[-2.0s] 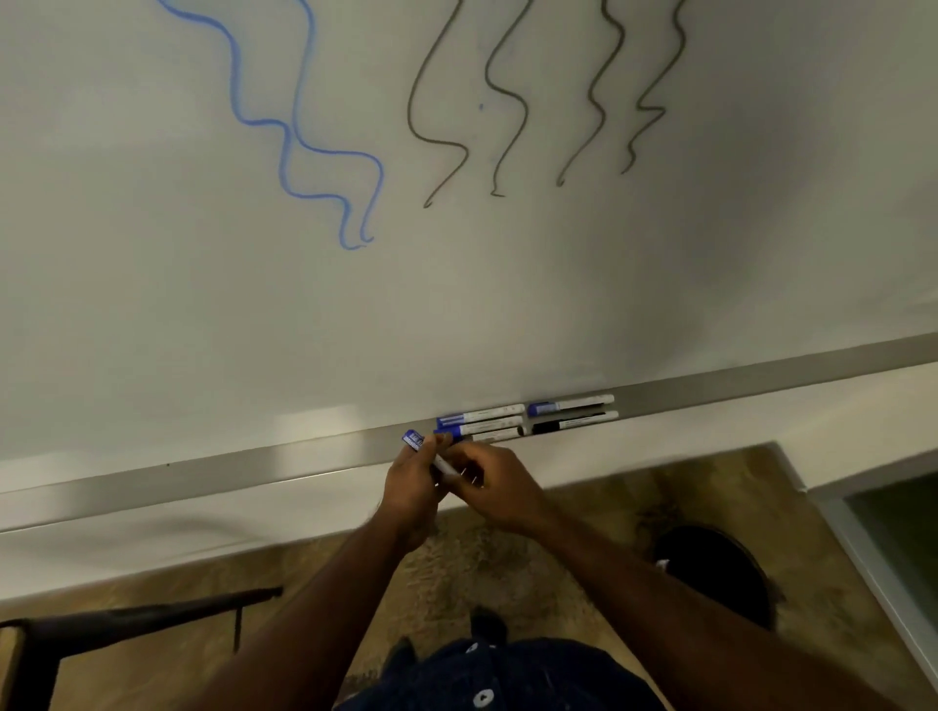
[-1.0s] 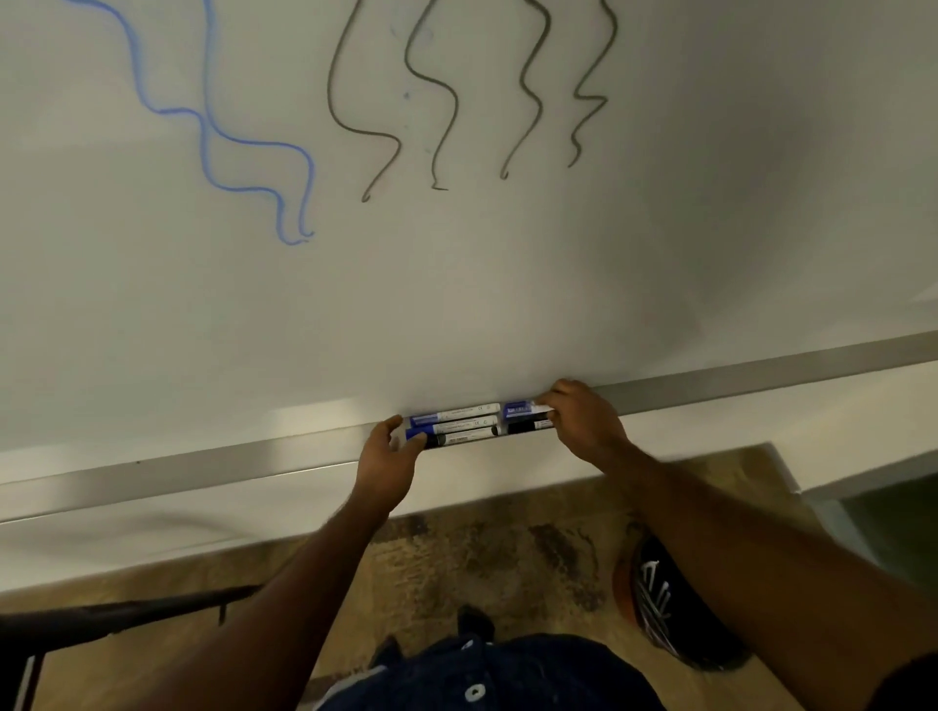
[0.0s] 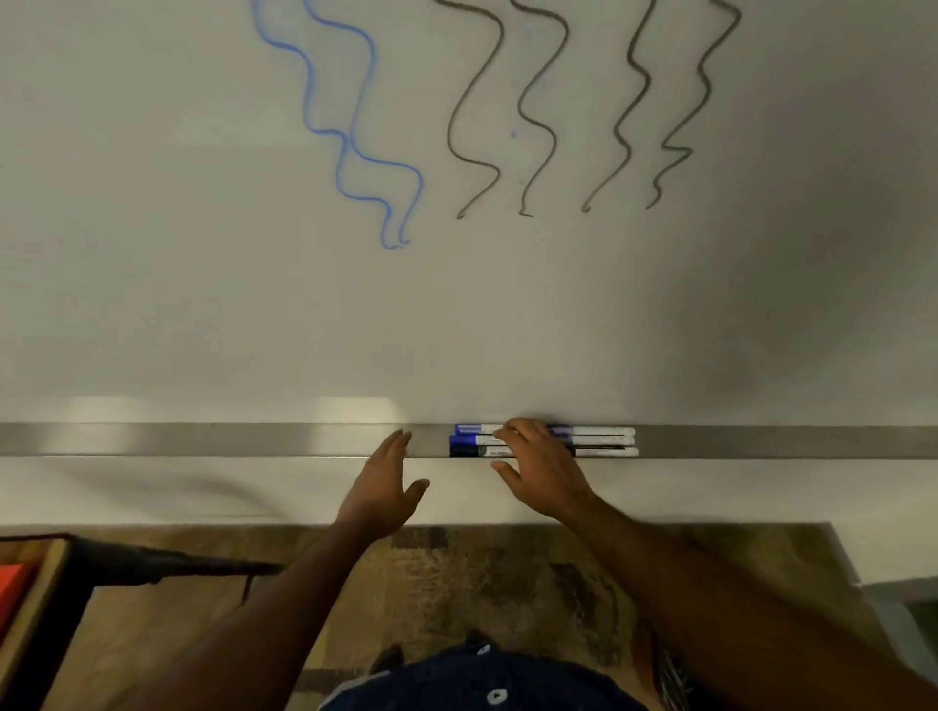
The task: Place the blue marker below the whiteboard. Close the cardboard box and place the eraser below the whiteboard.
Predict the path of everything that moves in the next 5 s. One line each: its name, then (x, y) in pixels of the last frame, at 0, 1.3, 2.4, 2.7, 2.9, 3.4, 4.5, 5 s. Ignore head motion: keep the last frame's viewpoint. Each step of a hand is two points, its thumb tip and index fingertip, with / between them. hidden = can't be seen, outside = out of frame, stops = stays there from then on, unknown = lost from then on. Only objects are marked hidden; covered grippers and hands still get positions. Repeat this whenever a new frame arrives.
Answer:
left hand: (429, 475)/(406, 427) outside outside outside outside outside outside outside
right hand: (495, 461)/(498, 432) outside outside outside outside outside outside outside

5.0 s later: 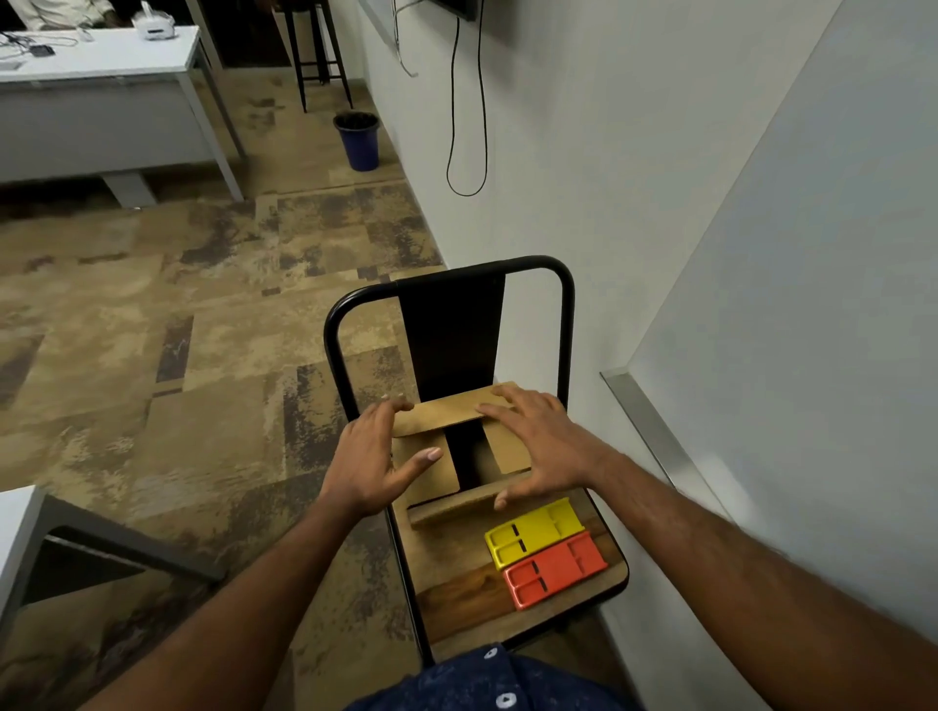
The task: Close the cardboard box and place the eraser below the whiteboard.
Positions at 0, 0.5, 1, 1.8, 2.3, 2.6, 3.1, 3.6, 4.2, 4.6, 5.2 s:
orange whiteboard eraser: (555, 570) (555, 570) (555, 570) (555, 570) (555, 570) (555, 570) (553, 582) (553, 583) (616, 595) (691, 681) outside
yellow whiteboard eraser: (533, 532) (533, 532) (533, 532) (533, 532) (533, 532) (533, 532) (542, 524) (545, 519) (560, 526) (596, 574) outside
left hand: (436, 444)/(411, 402) (479, 473)/(452, 407) (479, 498)/(449, 424) (493, 540)/(467, 461) (526, 592)/(524, 524) (523, 595)/(529, 533) (531, 576)/(534, 517) (546, 550)/(560, 506) (566, 570)/(578, 513) (589, 615)/(616, 569) outside
right hand: (493, 498)/(479, 400) (476, 443)/(477, 397) (467, 471)/(474, 416) (515, 532)/(534, 456) (539, 607)/(546, 521) (552, 617)/(547, 537) (557, 614)/(558, 540) (572, 594)/(561, 538) (630, 617)/(633, 561) outside/(725, 663) outside

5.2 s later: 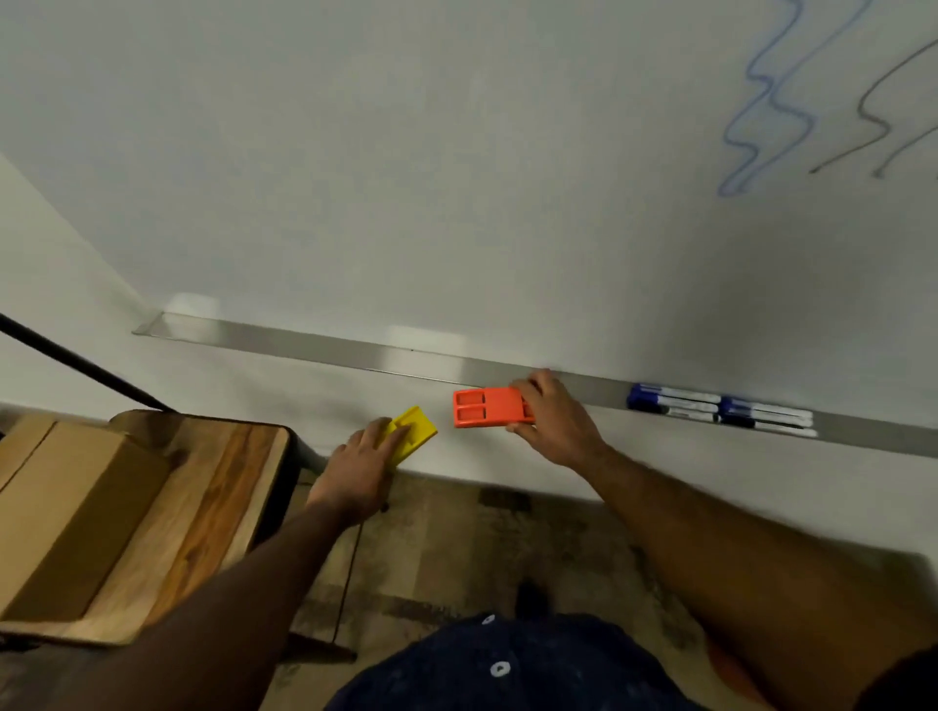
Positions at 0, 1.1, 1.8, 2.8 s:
orange whiteboard eraser: (495, 406) (579, 380) stops
yellow whiteboard eraser: (402, 438) (513, 394) (492, 365) (493, 368)
left hand: (387, 488)/(401, 427) (497, 420)/(516, 383) (468, 390)/(498, 361) (465, 388)/(489, 367)
right hand: (505, 428)/(512, 385) (586, 413)/(598, 383) (564, 434)/(560, 402) (595, 461)/(594, 429)

